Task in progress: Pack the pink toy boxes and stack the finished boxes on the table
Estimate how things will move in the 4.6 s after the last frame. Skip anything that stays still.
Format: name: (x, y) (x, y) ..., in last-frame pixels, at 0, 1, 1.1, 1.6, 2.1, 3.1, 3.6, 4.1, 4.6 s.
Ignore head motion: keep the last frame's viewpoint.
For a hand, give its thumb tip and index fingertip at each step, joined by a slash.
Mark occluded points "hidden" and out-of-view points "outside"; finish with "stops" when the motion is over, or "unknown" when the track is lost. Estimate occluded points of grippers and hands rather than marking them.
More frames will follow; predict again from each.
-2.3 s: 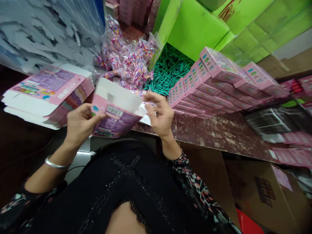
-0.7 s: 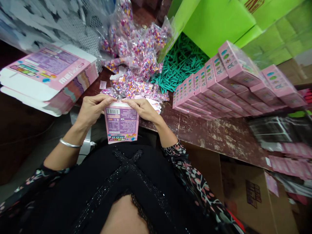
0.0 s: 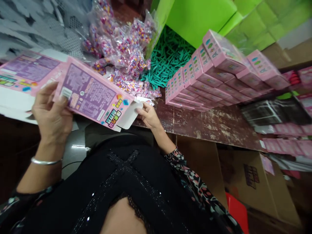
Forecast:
pink toy box: (95, 96) (92, 132) (92, 133) (93, 131) (89, 132) (85, 131) (84, 129) (87, 129) (90, 130)
white instruction card: hidden (144, 108) (144, 108) (146, 98) hidden hidden hidden hidden hidden
left hand: (73, 92)/(55, 82) (100, 122)/(95, 122) (100, 122)/(95, 122) (101, 121)/(98, 118) (95, 121)/(92, 119) (91, 119)/(88, 119) (90, 117)/(87, 119) (93, 119)/(90, 118) (92, 119)/(91, 118)
right hand: (134, 108)/(134, 105) (141, 121)/(144, 112) (142, 119)/(144, 112) (153, 97)/(150, 100) (112, 96)/(111, 102) (164, 100)/(158, 95) (160, 86)/(156, 85) (153, 82)/(152, 82) (154, 77)/(155, 77)

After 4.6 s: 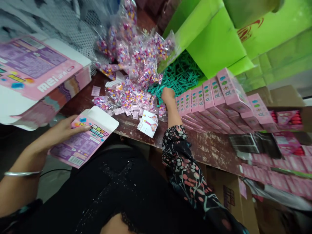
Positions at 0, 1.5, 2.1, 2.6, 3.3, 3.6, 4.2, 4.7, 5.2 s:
pink toy box: (84, 138) (83, 140) (84, 138) (89, 129) (92, 129) (83, 131) (90, 115) (101, 120) (97, 120)
teal plastic tweezers: hidden (112, 79) (143, 49) (132, 94) (104, 112) (97, 110) (94, 95) (101, 102) (108, 106)
white plastic pegboard: hidden hidden (108, 52) (112, 110) (115, 118) (108, 117) (109, 105) (121, 114) (116, 112)
bag of colorful beads: hidden hidden hidden hidden hidden (129, 99) (134, 84) hidden hidden
left hand: (91, 127)/(88, 123) (92, 127)/(90, 122) (90, 127)/(88, 122) (89, 117)/(85, 114) (94, 117)/(87, 116) (88, 118)/(80, 119) (84, 111)/(76, 103) (95, 113)/(90, 106) (89, 116)/(82, 107)
right hand: (164, 92)/(163, 92) (113, 78)/(111, 81) (101, 47)/(111, 52) (101, 103)/(118, 107) (105, 106)/(110, 109) (138, 102)/(133, 102) (145, 88)/(144, 90) (105, 104)/(106, 105) (127, 105)/(126, 106)

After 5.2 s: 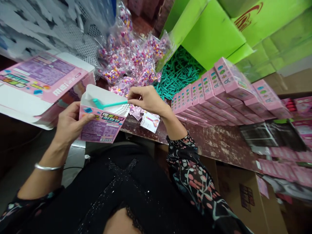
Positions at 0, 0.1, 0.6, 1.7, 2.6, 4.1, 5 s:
pink toy box: (103, 118) (103, 118) (103, 119) (109, 120) (89, 129) (113, 124) (123, 135)
teal plastic tweezers: (111, 104) (111, 104) (109, 104) (112, 118) hidden hidden hidden
left hand: (96, 115)/(90, 108) (96, 115)/(89, 108) (99, 115)/(91, 108) (103, 123)/(94, 116) (92, 119)/(84, 116) (114, 117)/(106, 110) (117, 112)/(103, 112)
right hand: (128, 102)/(128, 103) (128, 100)/(128, 101) (125, 109)/(119, 102) (126, 117)/(125, 114) (130, 101)/(136, 101) (127, 110)/(127, 116) (134, 115)/(139, 118)

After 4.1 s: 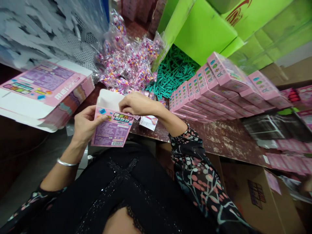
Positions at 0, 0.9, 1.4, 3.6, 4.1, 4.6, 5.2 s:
pink toy box: (112, 124) (122, 133) (125, 135) (274, 80) (255, 76) stops
pink toy box: (41, 86) (41, 86) (41, 86) hidden hidden (116, 143) (117, 133)
left hand: (112, 116)/(104, 110) (115, 111)/(102, 113) (121, 119)/(119, 115) unknown
right hand: (125, 109)/(124, 115) (131, 113)/(136, 117) (128, 124)/(122, 119) (275, 80)/(270, 82) (157, 99)/(152, 93) (136, 143)/(135, 136) (125, 134)/(127, 132)

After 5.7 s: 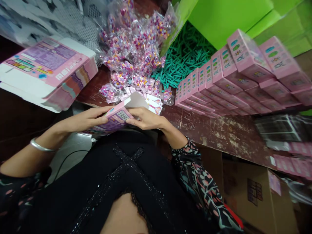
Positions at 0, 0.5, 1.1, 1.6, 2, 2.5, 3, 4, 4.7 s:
pink toy box: (117, 115) (111, 110) (117, 109) (113, 119) (113, 118) (114, 119) (97, 91) (104, 125) (100, 122)
white instruction card: (154, 105) (154, 105) (154, 105) (154, 105) (154, 105) (154, 105) (154, 105) (151, 107) (118, 110)
left hand: (114, 120)/(122, 109) (106, 106)/(105, 102) (101, 89)/(102, 85) (92, 93)/(89, 98) (103, 97)/(101, 95) (104, 110)/(108, 100) (76, 95)/(63, 76) (106, 122)/(105, 112) (105, 114)/(102, 109)
right hand: (122, 121)/(121, 121) (116, 108)/(117, 110) (124, 88)/(121, 85) (111, 91)/(122, 96) (111, 97)/(109, 101) (116, 105)/(108, 104) (131, 107)/(130, 101) (151, 115)/(153, 111) (118, 102)/(117, 106)

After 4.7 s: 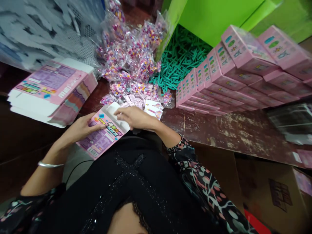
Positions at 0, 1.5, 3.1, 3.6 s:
pink toy box: (102, 133) (107, 126) (106, 126) (103, 124)
teal plastic tweezers: hidden hidden (78, 34) outside
white plastic pegboard: hidden hidden (87, 58) (97, 20)
left hand: (107, 125)/(104, 120) (110, 116)/(107, 116) (107, 117)/(108, 116) (103, 112)/(105, 113)
right hand: (118, 112)/(117, 115) (158, 87)/(160, 87) (89, 50)/(90, 51) outside/(102, 6)

